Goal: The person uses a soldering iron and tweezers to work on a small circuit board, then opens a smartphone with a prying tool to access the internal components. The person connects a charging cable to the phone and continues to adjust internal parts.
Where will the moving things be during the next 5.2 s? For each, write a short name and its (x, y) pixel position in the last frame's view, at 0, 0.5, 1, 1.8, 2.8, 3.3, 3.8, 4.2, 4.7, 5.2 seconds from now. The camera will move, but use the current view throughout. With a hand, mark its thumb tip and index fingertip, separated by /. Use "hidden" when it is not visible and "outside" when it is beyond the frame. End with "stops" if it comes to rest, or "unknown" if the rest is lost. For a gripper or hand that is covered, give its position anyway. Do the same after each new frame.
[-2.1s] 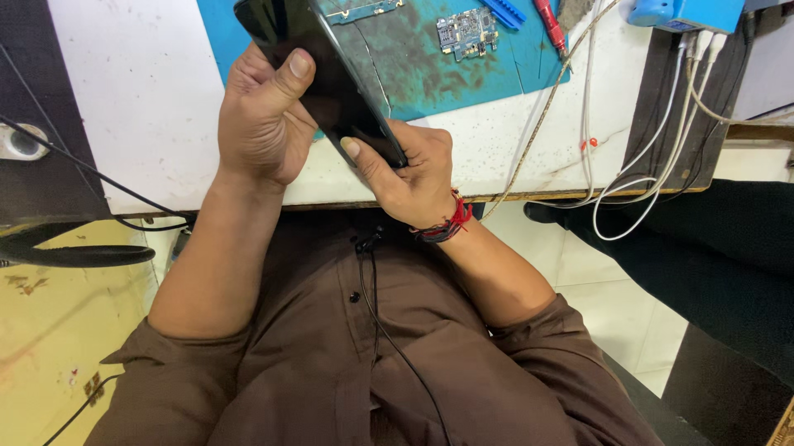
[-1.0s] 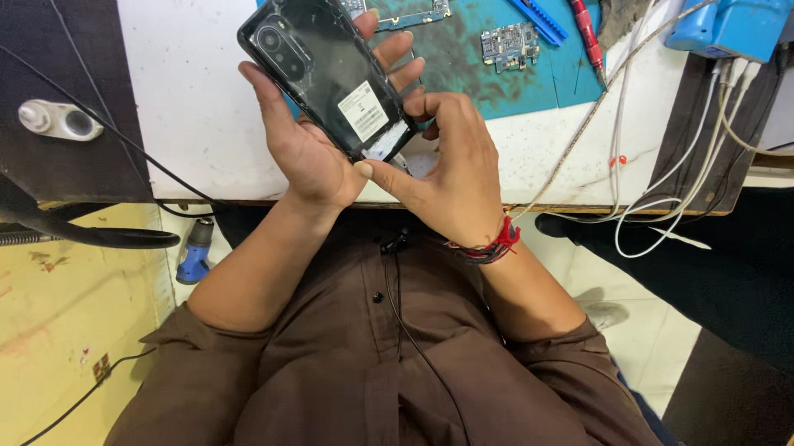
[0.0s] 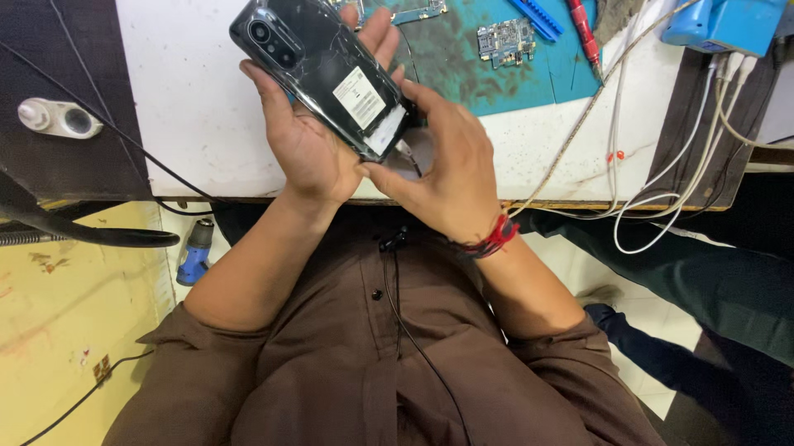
black smartphone: (323, 72) (372, 95) (384, 98) (385, 91) (382, 92) stops
blue utility knife: (537, 16) (537, 16) (545, 12) (557, 112) (562, 73) (568, 21) (572, 19) (557, 27) (525, 39) (528, 44)
left hand: (243, 69)/(353, 18) (360, 187)/(379, 159) (391, 146)/(386, 55) (400, 146)/(376, 31) (401, 139)/(375, 39) stops
right hand: (367, 170)/(406, 83) (443, 128)/(458, 78) (533, 14)/outside (492, 67)/(494, 50) (480, 55)/(505, 36) (509, 29)/outside (512, 34)/(658, 2) (528, 34)/(631, 8) (511, 41)/(575, 10) (533, 47)/(591, 13)

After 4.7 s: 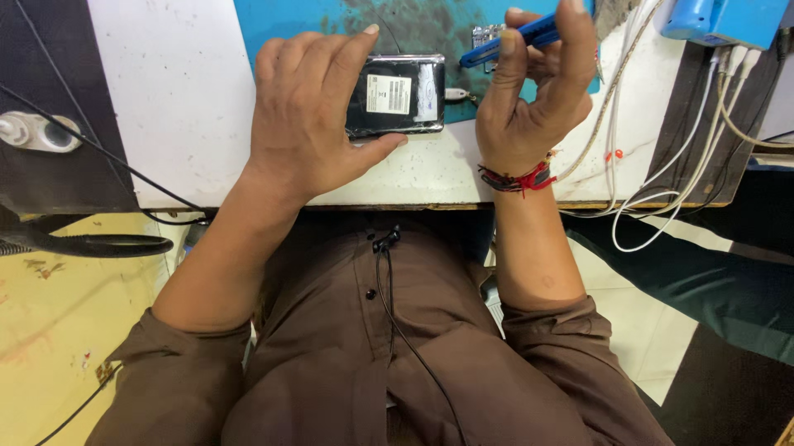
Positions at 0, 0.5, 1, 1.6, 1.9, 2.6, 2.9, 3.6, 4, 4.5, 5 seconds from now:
blue utility knife: (521, 37) (524, 42) (528, 46) (536, 43) (516, 82) (474, 145) (529, 113) (510, 115) (527, 97) (537, 93) (532, 83)
left hand: (392, 141)/(364, 36) (393, 144)/(363, 38) (392, 144)/(360, 38) (396, 146)/(363, 40) (393, 135)/(372, 54) (387, 141)/(374, 135) (392, 146)/(364, 46) (388, 141)/(361, 40) (388, 142)/(366, 44) (391, 151)/(371, 62) (398, 156)/(385, 68)
right hand: (507, 39)/(573, 8) (530, 45)/(590, 9) (532, 48)/(606, 19) (525, 34)/outside (475, 80)/(485, 65) (447, 143)/(450, 131) (506, 90)/(515, 76) (488, 91)/(491, 85) (507, 85)/(504, 82) (525, 85)/(515, 80) (521, 74)/(508, 79)

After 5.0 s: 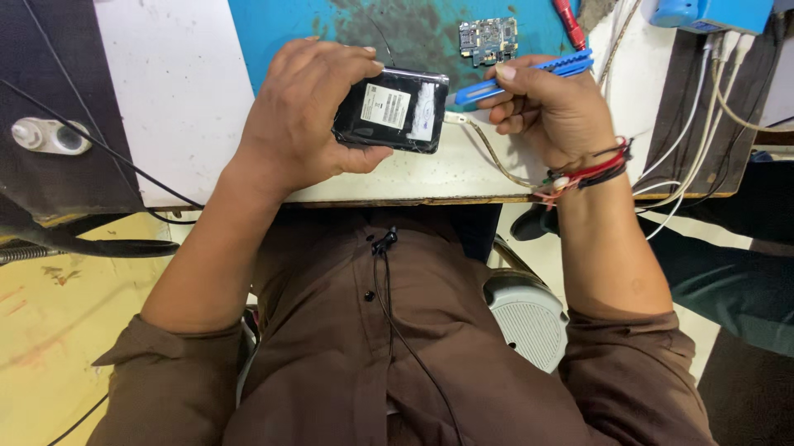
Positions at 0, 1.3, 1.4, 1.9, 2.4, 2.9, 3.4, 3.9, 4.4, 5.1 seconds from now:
black smartphone: (370, 105) (420, 119) (420, 112) (415, 94) (414, 91) (349, 104) (353, 73) (359, 69) (358, 72) (349, 70)
blue utility knife: (524, 78) (548, 46) (553, 41) (532, 132) (518, 118) (509, 113) (452, 156) (448, 144) (435, 140) (399, 162)
left hand: (392, 155)/(373, 68) (403, 141)/(447, 90) (402, 139)/(445, 84) (401, 122)/(443, 56) (399, 115)/(441, 50) (410, 106)/(436, 42) (421, 65)/(395, 37) (427, 69)/(406, 65) (432, 73)/(434, 35) (438, 69)/(447, 25)
right hand: (512, 70)/(499, 75) (518, 37)/(510, 53) (522, 32)/(517, 44) (511, 120)/(511, 108) (511, 101)/(498, 96) (512, 100)/(495, 96) (427, 147)/(444, 126) (426, 134)/(441, 108) (410, 124)/(420, 105) (380, 145)/(376, 128)

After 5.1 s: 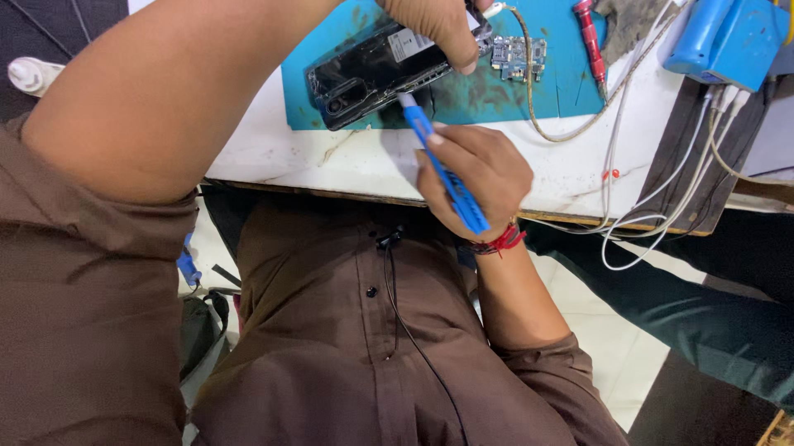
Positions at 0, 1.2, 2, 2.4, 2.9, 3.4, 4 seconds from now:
black smartphone: (387, 67) (392, 74) (387, 77) (391, 78) (394, 83) (379, 91) (377, 89)
blue utility knife: (443, 165) (417, 147) (400, 153) (399, 155) (402, 147) (467, 174) (409, 167)
black phone back cover: hidden (388, 56) (374, 27) (372, 36) (429, 31) (391, 45) (386, 43)
left hand: (479, 83)/(489, 43) (479, 73)/(489, 26) (451, 58)/(459, 6) (477, 61)/(483, 11) (392, 51)/(364, 22) (345, 76)/(334, 34) (341, 75)/(333, 34)
right hand: (424, 146)/(431, 128) (410, 131)/(416, 96) (394, 124)/(400, 110) (394, 127)/(403, 115) (391, 127)/(402, 110) (443, 146)/(432, 138) (380, 149)/(381, 127)

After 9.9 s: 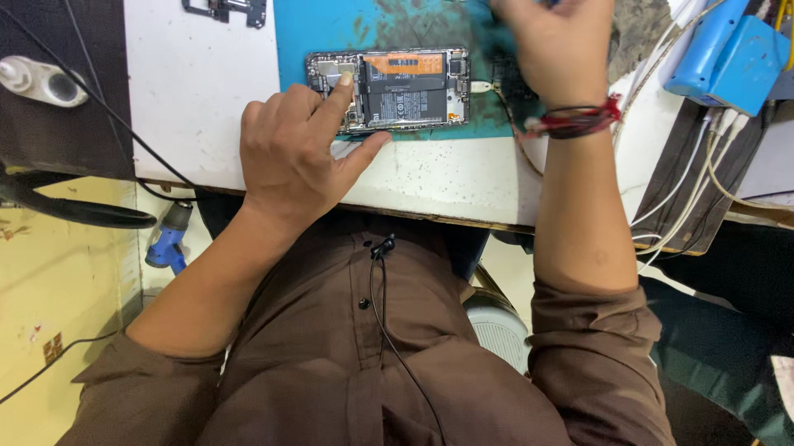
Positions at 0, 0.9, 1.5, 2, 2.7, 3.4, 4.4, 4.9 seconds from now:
black smartphone: (388, 90) (395, 92) (392, 98) (396, 101) (389, 96) (390, 93) (366, 106) (384, 115)
blue utility knife: hidden (579, 111) (506, 197) (658, 137) (602, 31) stops
left hand: (384, 142)/(345, 83) (382, 143)/(350, 88) (374, 149)/(316, 51) (349, 139)/(253, 18) (356, 157)/(305, 20) (352, 139)/(342, 78) stops

